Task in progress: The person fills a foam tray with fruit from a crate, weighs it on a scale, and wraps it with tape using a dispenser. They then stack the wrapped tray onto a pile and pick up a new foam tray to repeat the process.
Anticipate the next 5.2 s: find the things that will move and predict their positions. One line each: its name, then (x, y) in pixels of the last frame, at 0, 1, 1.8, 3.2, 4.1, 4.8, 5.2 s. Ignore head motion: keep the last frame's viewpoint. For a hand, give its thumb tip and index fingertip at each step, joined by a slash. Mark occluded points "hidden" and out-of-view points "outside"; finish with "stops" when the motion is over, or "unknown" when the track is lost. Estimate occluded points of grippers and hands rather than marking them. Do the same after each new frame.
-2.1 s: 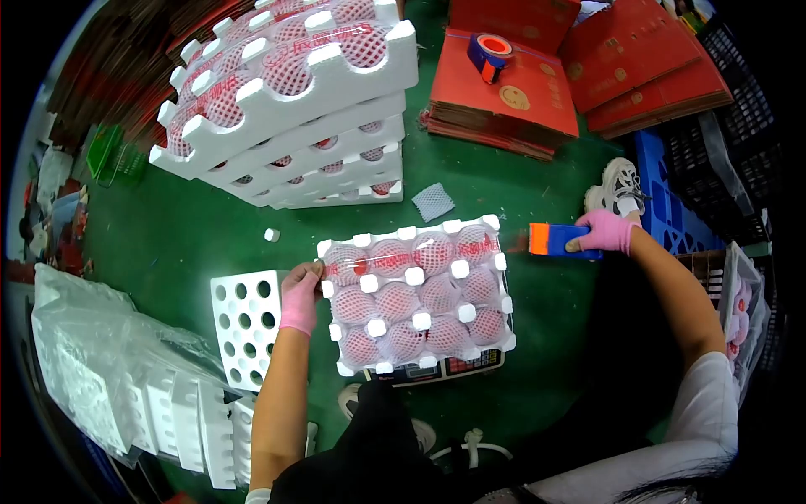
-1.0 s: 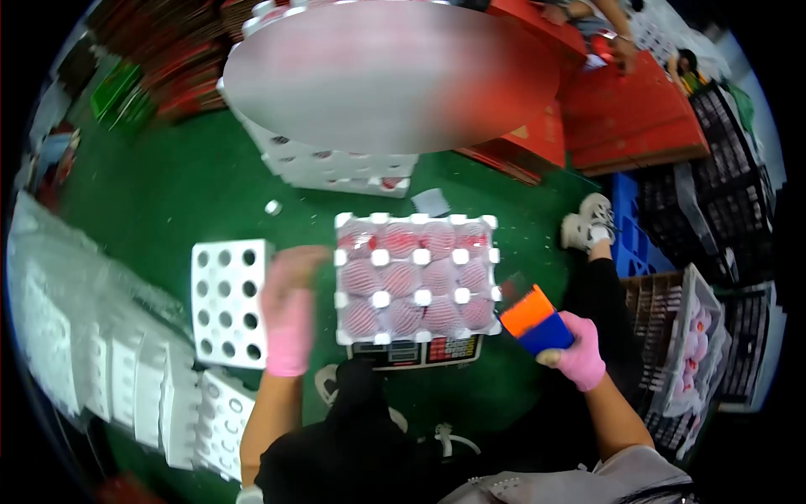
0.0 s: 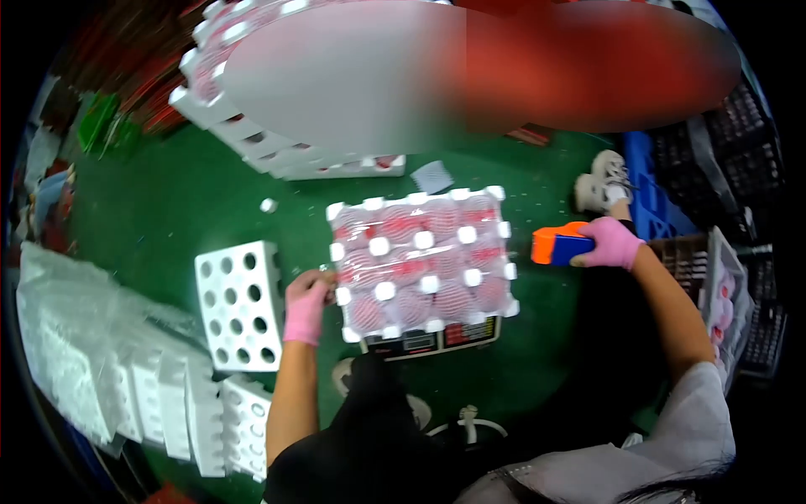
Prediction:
white foam tray filled with netted fruit: (422, 265) (429, 267) (421, 264) (413, 256) (416, 259) (422, 262) (430, 310)
orange and blue tape dispenser: (562, 246) (579, 269) (543, 312) (557, 290) (542, 314) stops
left hand: (327, 280)/(334, 281) (293, 294)/(271, 282) (340, 314)/(347, 314) (343, 309)/(336, 298) (330, 269)/(334, 260) (339, 280)/(341, 264) (346, 331)/(334, 294)
right hand: (577, 265)/(585, 246) (586, 297)/(588, 282) (555, 342)/(574, 310) (519, 287)/(521, 283) (556, 227)/(545, 201) (508, 207)/(494, 189) (538, 275)/(530, 222)

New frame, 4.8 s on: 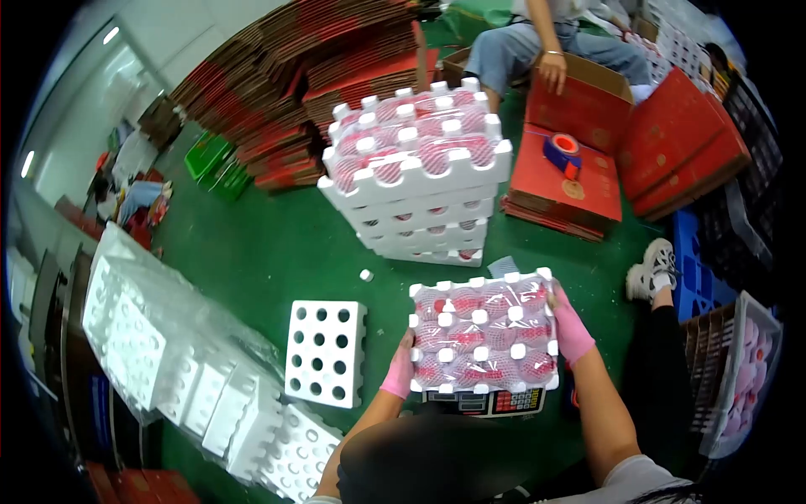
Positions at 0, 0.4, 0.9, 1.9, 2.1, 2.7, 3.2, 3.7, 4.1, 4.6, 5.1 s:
white foam tray filled with netted fruit: (484, 334) (483, 366) (405, 136) (404, 117) stops
white foam tray with twelve holes: (325, 352) (325, 352) (325, 352) (317, 348) (316, 351) (403, 322) (486, 341) (490, 335) stops
plastic-lined crate of netted fruit: (730, 375) (730, 375) (730, 375) (730, 375) (730, 375) (730, 375) (730, 375) (730, 375) (730, 375) (738, 393) (728, 374)
left hand: (417, 339)/(421, 328) (416, 374)/(413, 346) (250, 132)/(307, 119) (349, 373)/(332, 361) (337, 377)/(328, 360) (364, 405)/(371, 358) (447, 409)/(456, 393) (396, 388)/(384, 389) (588, 356)/(604, 314) (615, 496)/(621, 476) (624, 461)/(623, 426)
right hand: (551, 293)/(545, 280) (559, 339)/(563, 304) (530, 39)/(481, 62) (513, 432)/(516, 419) (521, 423)/(524, 410) (468, 401)/(496, 381) (550, 353)/(560, 325) (583, 388)/(604, 359) unknown

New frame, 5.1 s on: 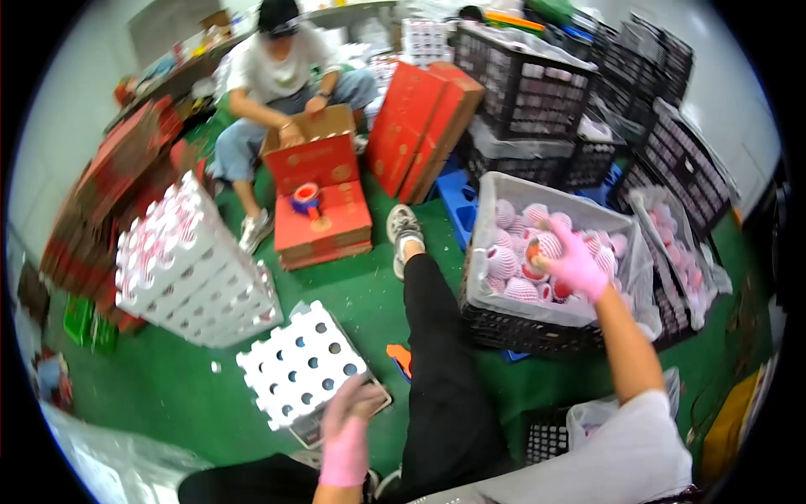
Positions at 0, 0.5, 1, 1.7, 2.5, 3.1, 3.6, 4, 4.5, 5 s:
red fruit in foam net: (545, 249) (346, 406) (323, 397) (310, 322) stops
red fruit in foam net: hidden hidden hidden hidden hidden (550, 260) (536, 249) (333, 401) (282, 340) (297, 336)
left hand: (365, 401)/(357, 376) (347, 430)/(324, 390) (298, 405)/(319, 386) (329, 389)/(319, 382) (350, 397)/(336, 389) (364, 389)/(353, 374) (366, 393)/(358, 368) (311, 400)/(330, 381) (335, 396)/(321, 386) (346, 401)/(331, 386)
right hand: (538, 266)/(537, 229) (355, 418)/(351, 393) (310, 394)/(296, 367) (311, 332)/(295, 314) (318, 331)/(314, 327) (535, 247)/(549, 251) (529, 264)/(547, 228) (348, 411)/(317, 372) (291, 350)/(273, 327) (302, 348)/(297, 341)

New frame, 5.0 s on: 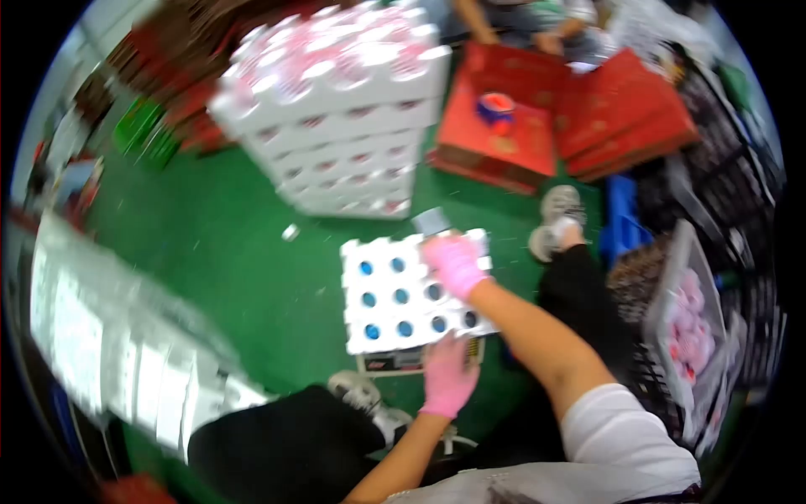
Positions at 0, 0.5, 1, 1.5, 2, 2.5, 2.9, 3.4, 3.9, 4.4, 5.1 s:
red fruit in foam net: hidden (715, 345) (688, 379) (472, 350) (403, 259) stops
red fruit in foam net: hidden hidden hidden hidden hidden hidden (688, 345) (585, 401) (485, 358) (457, 345) (365, 266)
left hand: (471, 361)/(463, 337) (492, 363)/(482, 340) (580, 409)/(570, 364) (455, 359)/(470, 341) (440, 345)/(413, 331) (486, 358)/(458, 326) (514, 375)/(510, 343) (584, 426)/(580, 375) (495, 390)/(469, 350) (464, 369)/(441, 340) (383, 337)/(370, 322)
right hand: (437, 270)/(435, 259) (716, 344)/(735, 337) (705, 402)/(699, 345) (478, 386)/(472, 347) (397, 266)/(394, 251) (588, 332)/(608, 294) (682, 349)/(695, 336) (619, 411)/(600, 366) (481, 420)/(476, 421) (464, 381)/(462, 376) (366, 281)/(358, 237)

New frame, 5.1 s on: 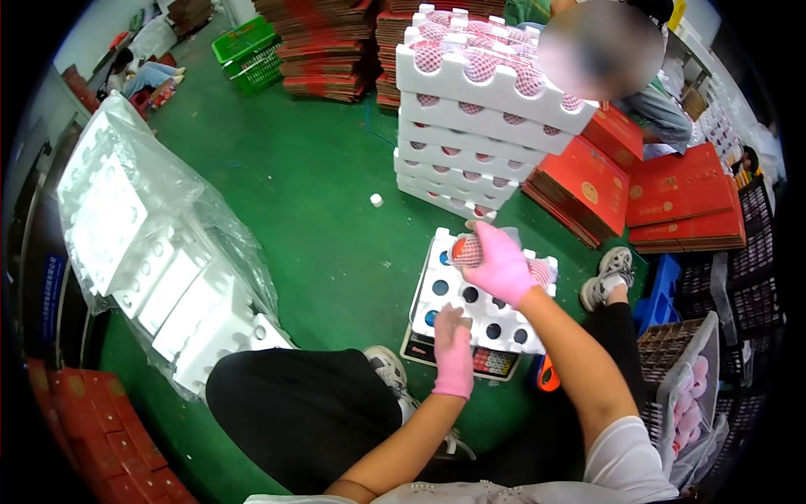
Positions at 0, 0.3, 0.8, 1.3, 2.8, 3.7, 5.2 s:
white foam tray with twelve holes: (484, 292) (484, 295) (494, 299) (507, 305) (484, 292) stops
red fruit in foam net: (469, 252) (454, 249) stops
red fruit in foam net: hidden hidden (742, 408) (709, 374) (530, 354) (543, 361) (443, 284)
left hand: (463, 320)/(447, 305) (476, 328)/(455, 313) (532, 347)/(519, 318) (551, 382)/(551, 357) (508, 334)/(514, 324) (519, 355)/(544, 351) (505, 359)/(512, 356)
right hand: (468, 265)/(473, 224) (451, 252)/(450, 247) (708, 339)/(726, 310) (698, 365)/(703, 360) (518, 381)/(534, 329) (532, 389)/(546, 341) (712, 372)/(730, 354)

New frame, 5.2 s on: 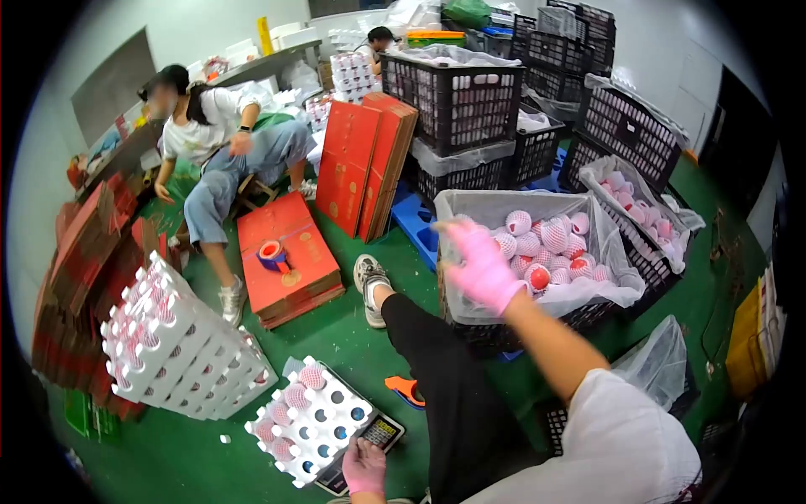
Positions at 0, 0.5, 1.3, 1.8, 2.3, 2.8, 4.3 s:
red fruit in foam net: hidden (509, 240) (313, 470) (285, 456) (293, 429) (299, 432) (299, 432)
left hand: (350, 444)/(351, 438) (352, 452)/(362, 446) (306, 470)/(319, 444) (287, 463)/(293, 445) (313, 454)/(317, 444) (318, 449)/(321, 442) (508, 284)/(502, 255)
right hand: (447, 263)/(441, 226) (511, 258)/(499, 243) (331, 474)/(304, 460) (296, 462)/(274, 448) (303, 434)/(297, 430) (490, 248)/(491, 219) (567, 232)/(575, 222)

